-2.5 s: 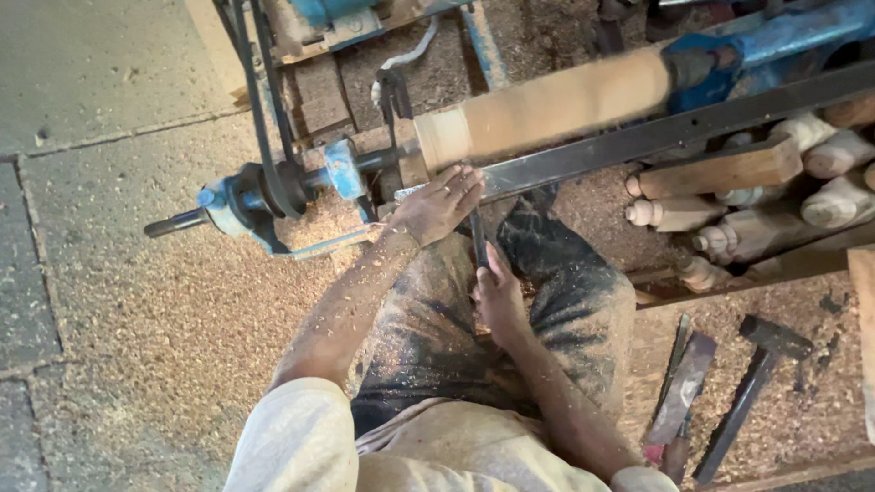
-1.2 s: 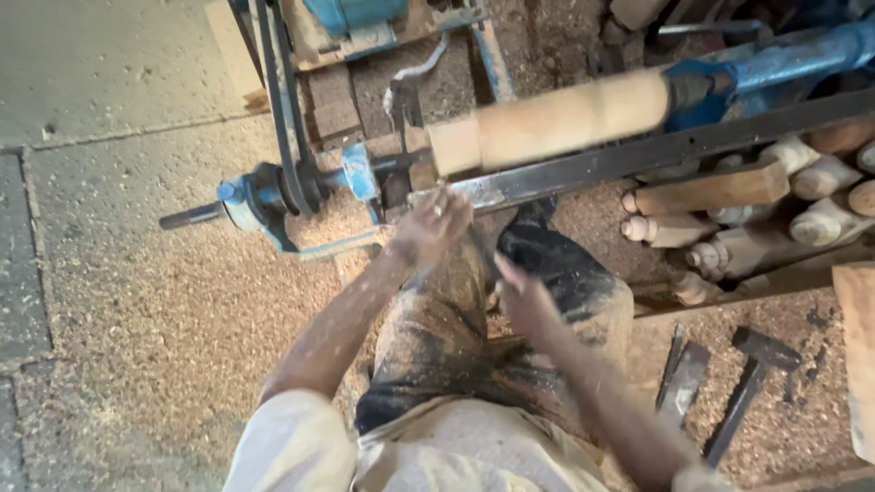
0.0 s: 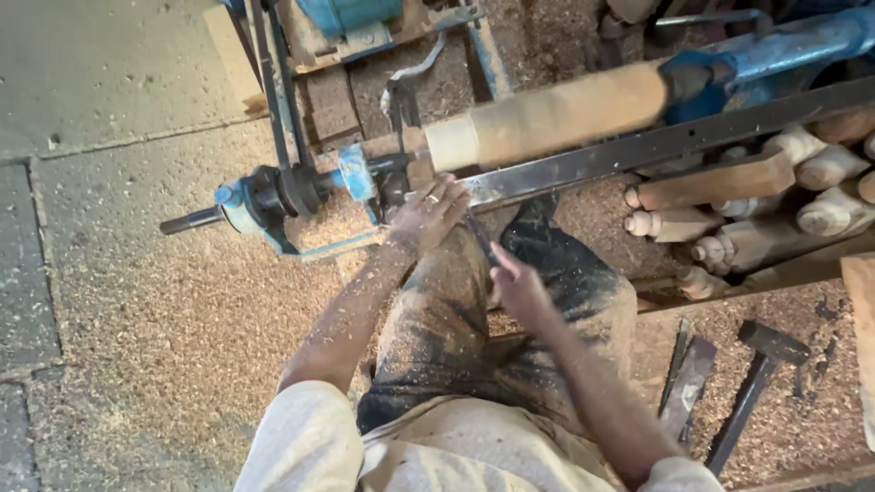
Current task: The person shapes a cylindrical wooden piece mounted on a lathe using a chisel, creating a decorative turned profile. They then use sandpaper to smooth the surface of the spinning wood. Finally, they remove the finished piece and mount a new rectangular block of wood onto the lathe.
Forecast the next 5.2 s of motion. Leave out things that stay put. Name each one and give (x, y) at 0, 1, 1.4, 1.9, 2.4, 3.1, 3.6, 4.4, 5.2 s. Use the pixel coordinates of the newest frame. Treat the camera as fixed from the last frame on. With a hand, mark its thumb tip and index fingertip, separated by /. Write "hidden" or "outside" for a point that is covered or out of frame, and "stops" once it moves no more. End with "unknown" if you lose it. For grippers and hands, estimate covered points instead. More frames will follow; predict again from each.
narrow metal gouge: (480, 239) (487, 238) (474, 238) (478, 235) (476, 230) (477, 223) (471, 233) (474, 227) (458, 236)
left hand: (460, 211)/(468, 190) (470, 205)/(460, 191) (456, 198)/(469, 183) (456, 209)/(467, 183) (459, 185)/(461, 175) (449, 201)/(462, 177) (453, 176)/(457, 164) (453, 192)/(457, 173) (451, 195)/(453, 171)
right hand: (499, 275)/(499, 250) (500, 255)/(498, 230) (477, 271)/(481, 244) (486, 268)/(487, 239) (488, 262)/(486, 234) (493, 253)/(490, 225) (476, 266)/(479, 237) (481, 259)/(481, 230) (464, 265)/(469, 238)

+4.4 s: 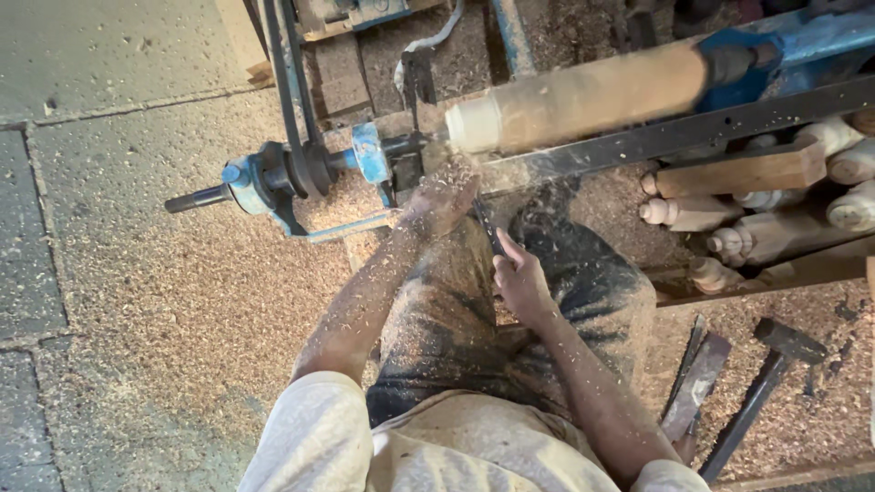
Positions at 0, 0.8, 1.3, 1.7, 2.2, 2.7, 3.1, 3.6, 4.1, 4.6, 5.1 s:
narrow metal gouge: (488, 228) (472, 236) (481, 236) (480, 232) (480, 234) (493, 230) (652, 307) hidden hidden hidden hidden
wide chisel with wooden handle: (676, 456) (676, 456) (676, 456) (676, 456) (676, 456) (676, 456) (676, 456) (743, 410) (739, 430) (342, 194) (330, 196)
left hand: (469, 192)/(473, 173) (466, 196)/(469, 171) (467, 198)/(468, 170) (471, 199)/(469, 168) (472, 204)/(467, 169) (468, 203)/(456, 163) (544, 295)/(547, 266) (491, 275)/(487, 247) (458, 216)/(415, 184) (395, 193)/(371, 168) (388, 171)/(380, 162)
right hand: (494, 260)/(495, 231) (477, 266)/(483, 238) (482, 267)/(487, 239) (483, 265)/(487, 238) (487, 266)/(490, 238) (507, 249)/(508, 227) (643, 361)/(655, 349) (687, 416)/(702, 406) (725, 469)/(750, 482) (390, 244)/(387, 240) (388, 274)/(410, 255)

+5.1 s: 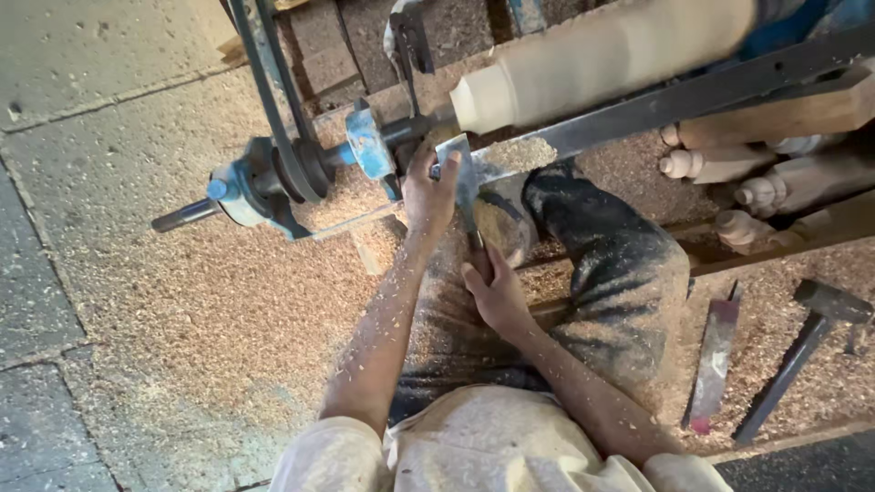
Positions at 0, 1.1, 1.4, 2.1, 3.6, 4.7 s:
wide chisel with wooden handle: (468, 212) (458, 204) (456, 205) (460, 201) (467, 199) (464, 193)
left hand: (454, 153)/(434, 141) (444, 140)/(435, 141) (441, 140)/(435, 139) (442, 137)/(435, 140) (441, 128)/(435, 127) (443, 124)/(443, 133)
right hand: (466, 272)/(480, 245) (451, 263)/(478, 230) (449, 259)/(478, 222) (454, 255)/(475, 217) (454, 252)/(475, 214) (451, 252)/(468, 219)

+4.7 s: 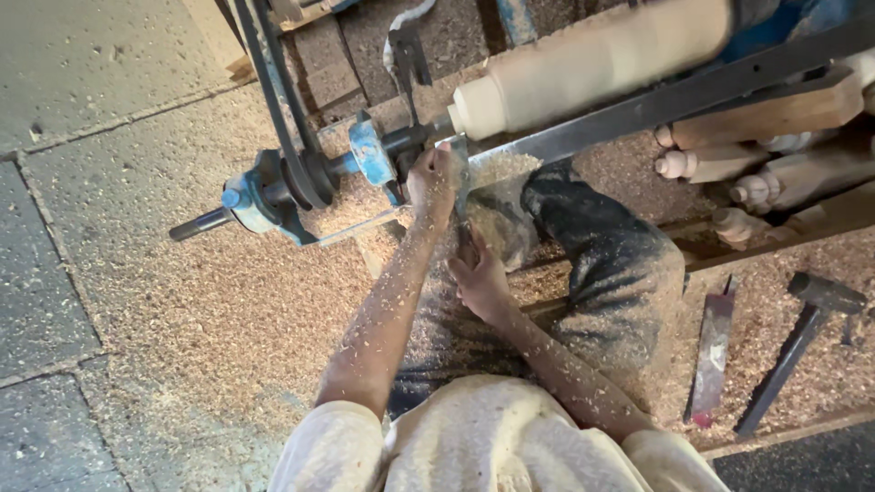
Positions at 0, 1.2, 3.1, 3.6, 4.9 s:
wide chisel with wooden handle: (461, 208) (462, 217) (732, 351) stops
dark flat pointed chisel: hidden (696, 295) (562, 240) (514, 221) (518, 214)
left hand: (445, 145)/(447, 155) (443, 148)/(446, 156) (516, 217)/(524, 186) (496, 193)/(509, 174) (491, 193)/(508, 168)
right hand: (452, 266)/(470, 236) (450, 264)/(466, 233) (568, 305)/(567, 297) (517, 255)/(518, 227) (522, 248)/(522, 218)

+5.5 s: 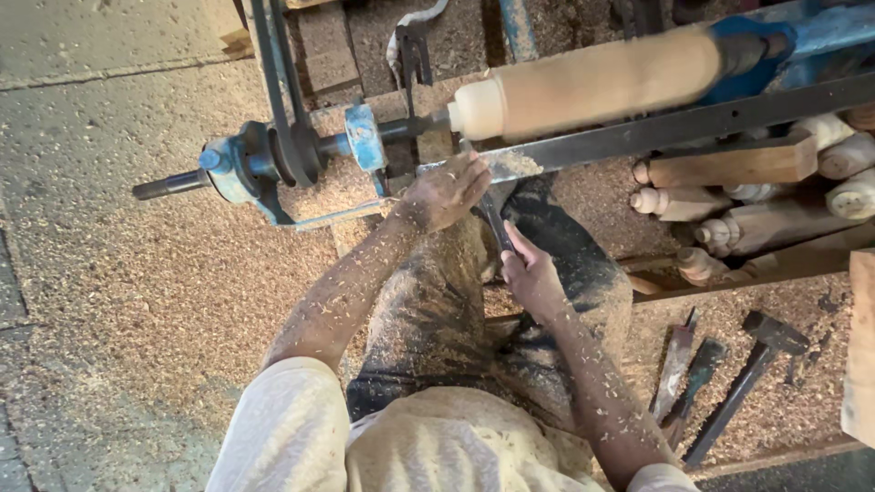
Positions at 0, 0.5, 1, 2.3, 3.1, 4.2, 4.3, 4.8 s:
dark flat pointed chisel: (495, 223) (496, 219) (517, 237) (498, 225) (503, 218) (492, 224) stops
left hand: (468, 185)/(488, 170) (467, 189)/(484, 167) (509, 244)/(511, 231) (474, 190)/(495, 173) (472, 192)/(492, 170) (472, 185)/(489, 166) (469, 184)/(486, 164) (459, 187)/(481, 166)
right hand: (506, 257)/(506, 223) (511, 251)/(507, 218) (544, 267)/(531, 226) (497, 269)/(502, 237) (517, 257)/(516, 228) (493, 257)/(497, 229) (498, 260)/(501, 231) (503, 259)/(503, 231)

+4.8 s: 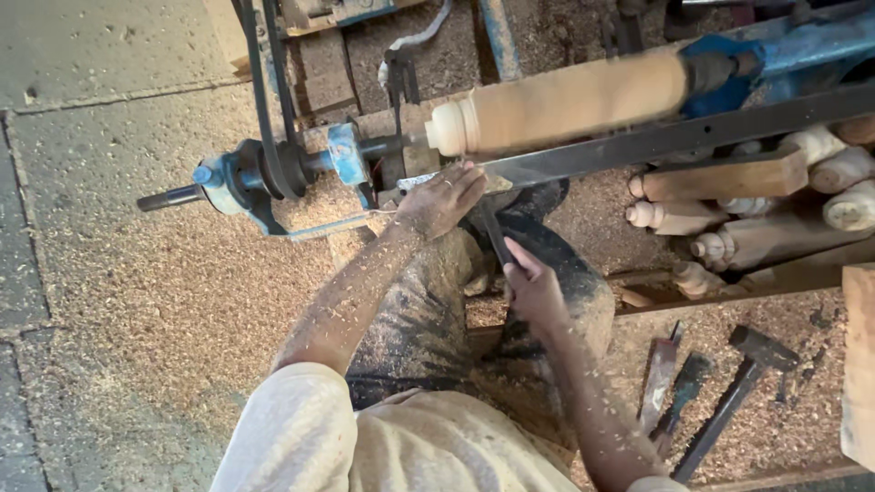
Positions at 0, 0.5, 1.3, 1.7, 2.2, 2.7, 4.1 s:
left hand: (461, 199)/(483, 178) (464, 197)/(477, 175) (463, 195)/(479, 175) (462, 188)/(475, 167) (472, 180)/(479, 159) (472, 188)/(483, 164) (464, 184)/(477, 167)
right hand: (505, 271)/(505, 243) (488, 267)/(489, 242) (497, 263)/(497, 237) (490, 260)/(491, 232) stops

